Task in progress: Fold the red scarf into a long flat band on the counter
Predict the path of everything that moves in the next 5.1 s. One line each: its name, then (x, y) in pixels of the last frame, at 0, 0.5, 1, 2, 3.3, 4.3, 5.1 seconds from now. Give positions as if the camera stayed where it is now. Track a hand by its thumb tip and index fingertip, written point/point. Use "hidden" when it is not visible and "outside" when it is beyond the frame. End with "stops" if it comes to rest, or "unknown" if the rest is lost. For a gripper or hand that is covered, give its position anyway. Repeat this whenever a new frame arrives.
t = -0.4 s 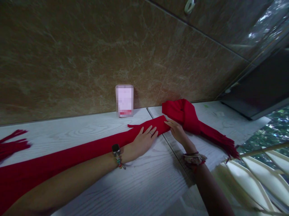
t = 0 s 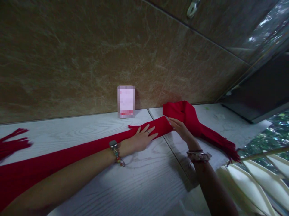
long red fringed scarf: (121, 137) (120, 137) (118, 139) (118, 135) (120, 134) (127, 138) (90, 155)
left hand: (147, 140)/(158, 134) (155, 146)/(158, 135) (145, 142)/(147, 129) (144, 138)/(153, 129) (151, 143)/(155, 135) (119, 154)/(125, 140) (39, 178)/(52, 153)
right hand: (170, 124)/(165, 118) (167, 124)/(164, 119) (164, 118)/(163, 111) (166, 115)/(163, 111) (162, 116)/(158, 115) (159, 125)/(156, 120) (130, 143)/(121, 140)

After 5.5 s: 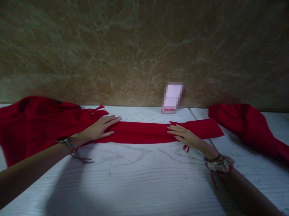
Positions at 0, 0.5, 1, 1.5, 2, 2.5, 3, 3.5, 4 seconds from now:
long red fringed scarf: (140, 133) (139, 133) (138, 135) (142, 135) (148, 134) (154, 133) stops
left hand: (114, 131)/(119, 121) (111, 128)/(114, 129) (106, 139)/(112, 141) (127, 146)/(137, 136) (139, 139)/(145, 135) (144, 143)/(153, 138) (143, 144)/(152, 140) stops
right hand: (174, 136)/(165, 133) (170, 135)/(160, 131) (171, 138)/(161, 136) (170, 141)/(161, 139) (169, 143)/(161, 140) (164, 138)/(159, 129) (163, 140)/(157, 130) (165, 144)/(157, 139) (169, 137)/(162, 130)

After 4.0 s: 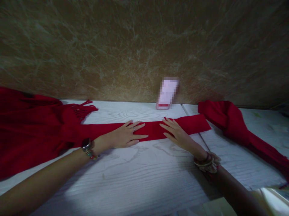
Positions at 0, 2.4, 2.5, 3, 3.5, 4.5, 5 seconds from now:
long red fringed scarf: (150, 130) (150, 130) (150, 130) (148, 130) (141, 131) (146, 122) (170, 118)
left hand: (138, 142)/(147, 138) (137, 142)/(145, 136) (137, 143)/(145, 135) (137, 143)/(143, 133) (141, 126)/(142, 125) (157, 116)/(153, 116) (204, 96)/(203, 98)

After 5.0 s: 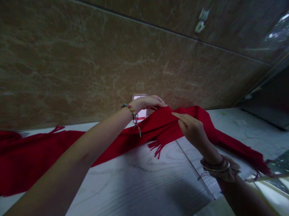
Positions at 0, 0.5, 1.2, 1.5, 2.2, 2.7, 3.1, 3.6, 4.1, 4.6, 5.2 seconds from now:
long red fringed scarf: (140, 132) (144, 143) (133, 136) (132, 137) (134, 141) (135, 141) (135, 137) (135, 142) (136, 141) (135, 141) (131, 142)
left hand: (166, 108)/(165, 109) (178, 125)/(175, 118) (156, 139)/(161, 127) (156, 139)/(161, 126) (159, 139)/(166, 133) (159, 142)/(168, 135) (158, 134)/(165, 128) (159, 142)/(168, 135) (155, 144)/(167, 134) (157, 138)/(162, 132) (148, 139)/(155, 131)
right hand: (180, 119)/(169, 114) (189, 128)/(181, 123) (186, 131)/(180, 124) (186, 131)/(179, 125) (187, 133)/(178, 127) (186, 130)/(180, 125) (182, 125)/(181, 117) (181, 126)/(177, 120) (179, 124)/(175, 119) (174, 136)/(168, 131) (172, 132)/(167, 126)

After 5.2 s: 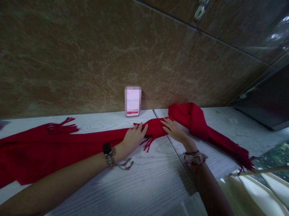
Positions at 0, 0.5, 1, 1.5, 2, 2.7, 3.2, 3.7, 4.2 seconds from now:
long red fringed scarf: (121, 135) (117, 132) (123, 133) (122, 132) (123, 134) (120, 132) (121, 137) (101, 143) (93, 145)
left hand: (139, 133)/(147, 126) (132, 139)/(145, 132) (147, 133)/(152, 130) (148, 128)/(149, 128) (145, 135)/(153, 130) (141, 137)/(146, 127) (111, 144)/(117, 128) (75, 143)/(81, 135) (48, 140)/(63, 134)
right hand: (164, 127)/(159, 121) (163, 131)/(159, 126) (166, 129)/(159, 127) (164, 132)/(158, 128) (170, 130)/(163, 129) (163, 128)/(160, 121) (155, 132)/(151, 123) (146, 134)/(143, 123) (135, 132)/(126, 132)

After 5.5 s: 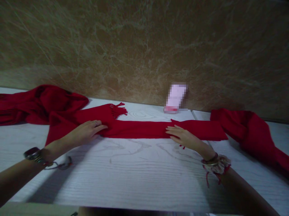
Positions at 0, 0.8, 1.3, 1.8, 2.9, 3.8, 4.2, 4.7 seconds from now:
long red fringed scarf: (136, 130) (137, 129) (142, 130) (152, 129) (138, 130) (143, 122) (164, 115) (169, 130)
left hand: (98, 131)/(107, 129) (115, 136)/(124, 129) (130, 133)/(135, 130) (144, 134)/(149, 126) (139, 125)/(141, 122) (153, 115)/(153, 116) (192, 98)/(199, 99) (216, 124)/(212, 116)
right hand: (171, 136)/(163, 134) (173, 136)/(164, 133) (165, 137)/(161, 128) (160, 137)/(159, 125) (150, 136)/(145, 133) (159, 127)/(152, 122) (210, 114)/(196, 103) (233, 133)/(221, 124)

